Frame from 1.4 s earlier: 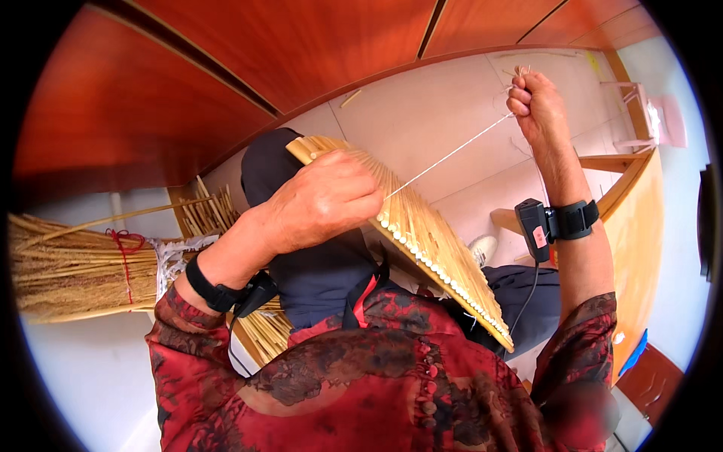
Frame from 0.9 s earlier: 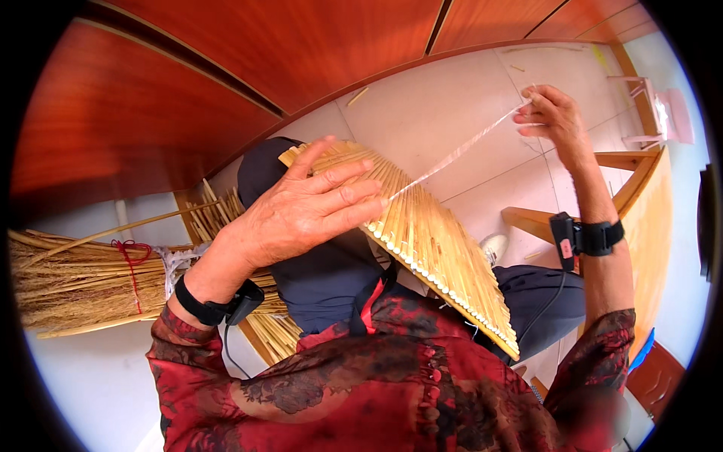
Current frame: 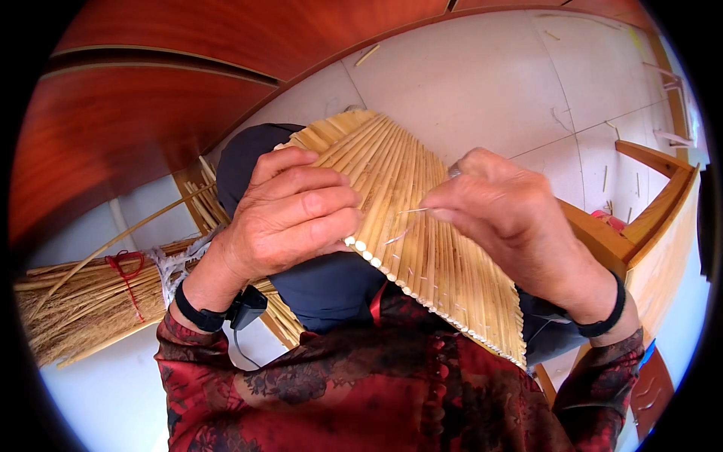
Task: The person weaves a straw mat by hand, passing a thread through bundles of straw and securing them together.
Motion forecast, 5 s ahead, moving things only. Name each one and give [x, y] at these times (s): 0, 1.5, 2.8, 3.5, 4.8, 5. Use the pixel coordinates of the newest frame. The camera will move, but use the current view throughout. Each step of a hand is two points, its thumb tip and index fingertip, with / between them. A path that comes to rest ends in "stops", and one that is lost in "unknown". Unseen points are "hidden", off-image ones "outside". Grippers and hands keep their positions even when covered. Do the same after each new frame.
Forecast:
woven straw mat: [407, 220] [402, 215] [447, 233] [441, 233] stops
needle with white thread: [413, 211] [386, 241] [473, 150] [466, 146] [456, 147] [455, 143]
left hand: [351, 243]/[351, 216] [352, 249]/[349, 223] [407, 154]/[444, 130] [398, 159]/[436, 130] [395, 166]/[424, 136] [398, 166]/[425, 135]
right hand: [447, 215]/[437, 203] [428, 244]/[404, 236] [502, 161]/[478, 150] [489, 154]/[463, 144] [462, 159]/[446, 152] [460, 159]/[452, 142]

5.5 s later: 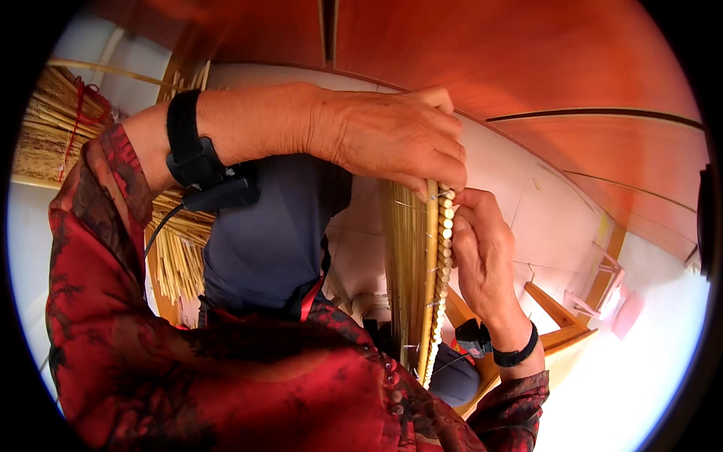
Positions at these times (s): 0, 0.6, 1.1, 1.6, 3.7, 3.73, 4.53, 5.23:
woven straw mat: [418, 273] [436, 286] [493, 238] [502, 250] [478, 203] [479, 204] [477, 201] [459, 206]
needle with white thread: [447, 197] [505, 197] [563, 198] [596, 196] [445, 189] [448, 192] [461, 199] [425, 265]
left hand: [414, 203]/[444, 191] [454, 208]/[466, 201] [537, 178]/[549, 158] [571, 177]/[580, 152] [423, 165]/[435, 144] [424, 165]/[436, 145] [408, 169]/[425, 151] [392, 173]/[420, 144]
right hand: [458, 221]/[454, 198] [497, 311]/[507, 303] [551, 225]/[568, 222] [578, 221]/[588, 228] [438, 202]/[428, 198] [444, 204]/[435, 198] [426, 209]/[412, 203] [442, 292]/[440, 274]

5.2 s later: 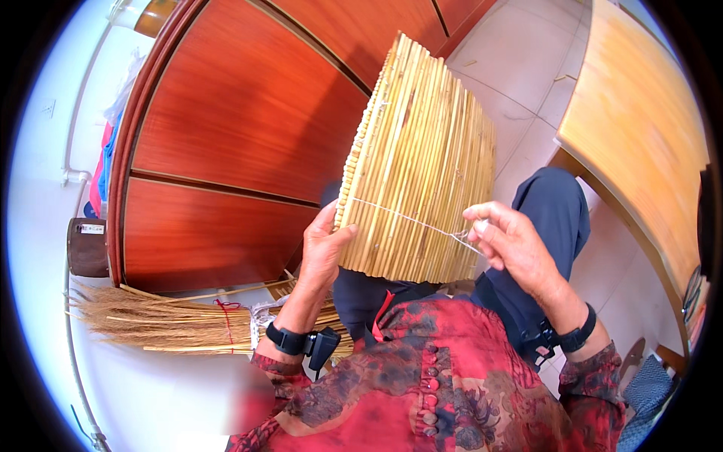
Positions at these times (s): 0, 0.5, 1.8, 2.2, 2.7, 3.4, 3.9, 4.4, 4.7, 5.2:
woven straw mat: [420, 172] [383, 166] [375, 168] [371, 161] [360, 163] [356, 169] [366, 171] [420, 179] [434, 204] [431, 190]
needle with white thread: [435, 229] [388, 227] [354, 220] [327, 213] [332, 207] [335, 206] [366, 207] [435, 237] [468, 267] [447, 255]
left hand: [354, 225]/[348, 194] [317, 239]/[311, 210] [328, 239]/[327, 215] [330, 240]/[327, 216] [331, 237]/[331, 213] [333, 236]/[332, 211] [360, 241]/[352, 211] [407, 267]/[400, 231] [424, 304]/[422, 243] [408, 284]/[417, 229]
right hand: [477, 222]/[465, 216] [436, 247]/[426, 232] [380, 214]/[374, 216] [348, 214]/[342, 210] [349, 204]/[339, 202] [353, 200]/[340, 200] [381, 206]/[374, 203] [449, 240]/[440, 233] [470, 270]/[467, 261] [452, 260]/[450, 254]

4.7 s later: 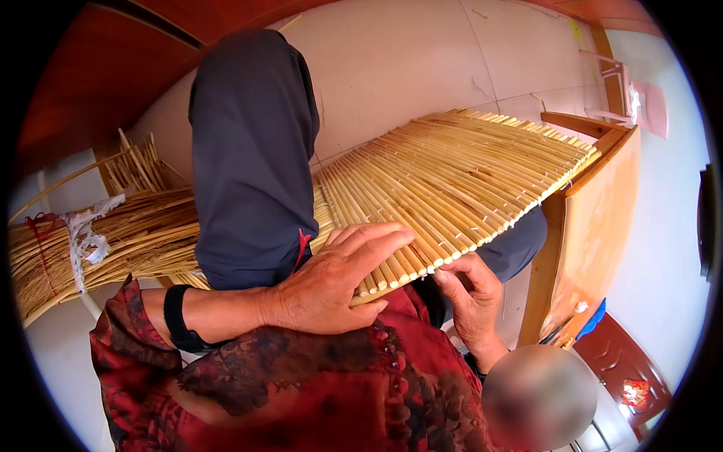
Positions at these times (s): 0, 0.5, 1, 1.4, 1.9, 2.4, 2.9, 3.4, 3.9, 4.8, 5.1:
woven straw mat: [446, 186] [460, 174] [486, 160] [487, 158] [482, 162] [462, 180] [456, 176] [454, 173] [454, 175] [454, 181] [462, 164]
needle with white thread: [434, 271] [424, 254] [412, 218] [413, 217] [419, 223] [438, 252] [437, 253] [433, 250] [430, 251] [436, 252] [427, 239]
left hand: [371, 300]/[411, 233] [360, 271]/[417, 212] [365, 246]/[400, 193] [360, 240]/[400, 192] [370, 242]/[400, 188] [387, 266]/[417, 210] [382, 268]/[423, 209] [375, 265]/[420, 208] [374, 264]/[419, 210] [378, 267]/[424, 213] [375, 254]/[416, 195]
right hand: [433, 274]/[437, 265] [431, 265]/[430, 256] [421, 233]/[415, 224] [419, 230]/[418, 226] [428, 241]/[423, 233] [444, 270]/[440, 258] [444, 263]/[444, 254] [440, 258]/[440, 248] [438, 254]/[437, 243] [439, 250]/[437, 242] [441, 250]/[437, 233]

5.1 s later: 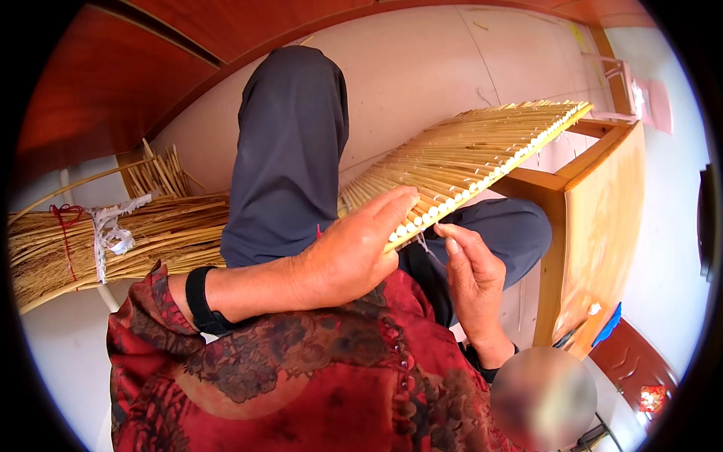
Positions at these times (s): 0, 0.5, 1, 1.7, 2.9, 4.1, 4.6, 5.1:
woven straw mat: [458, 164] [455, 168] [451, 166] [451, 168] [480, 158] [477, 161] [425, 163] [408, 164]
needle with white thread: [429, 235] [431, 240] [428, 237] [432, 232] [433, 228] [428, 146] [419, 185] [410, 179]
left hand: [382, 249]/[417, 193] [386, 251]/[419, 200] [381, 249]/[418, 198] [382, 252]/[421, 198] [396, 233]/[431, 189] [392, 209]/[429, 175] [377, 230]/[414, 203] [372, 237]/[406, 209]
right hand: [443, 245]/[439, 229] [445, 247]/[439, 232] [445, 243]/[436, 232] [438, 234]/[433, 233] [449, 211]/[444, 217] [503, 193]/[514, 186] [426, 196]/[434, 191] [411, 185]/[418, 188]

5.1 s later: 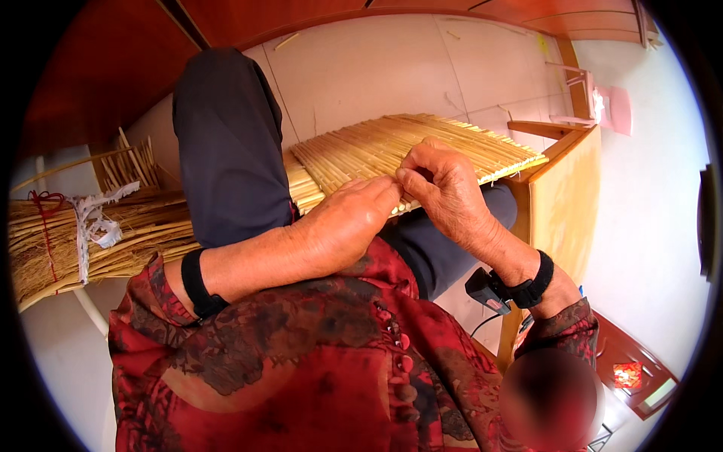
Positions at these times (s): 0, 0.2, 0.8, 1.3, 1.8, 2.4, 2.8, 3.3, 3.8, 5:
woven straw mat: [401, 156] [395, 157] [383, 148] [394, 148] [384, 142] [383, 148] [377, 144] [378, 142] [366, 141] [454, 137]
needle with white thread: [401, 169] [403, 168] [454, 93] [501, 105] [386, 136] [399, 151] [372, 169] [395, 96] [380, 88] [488, 113]
left hand: [368, 220]/[399, 194] [369, 223]/[390, 205] [360, 198]/[397, 166] [346, 176]/[386, 156] [350, 168]/[370, 155] [346, 188]/[379, 165] [340, 195]/[366, 172] [337, 182]/[372, 161] [352, 182]/[390, 166] [338, 105]/[373, 90]
right hand: [404, 174]/[410, 176] [404, 181]/[413, 181] [492, 44]/[474, 46] [625, 29]/[615, 23] [398, 148]/[386, 140] [417, 141]/[413, 131] [392, 166]/[395, 162] [412, 51]/[413, 47] [383, 46]/[372, 54] [548, 140]/[553, 143]

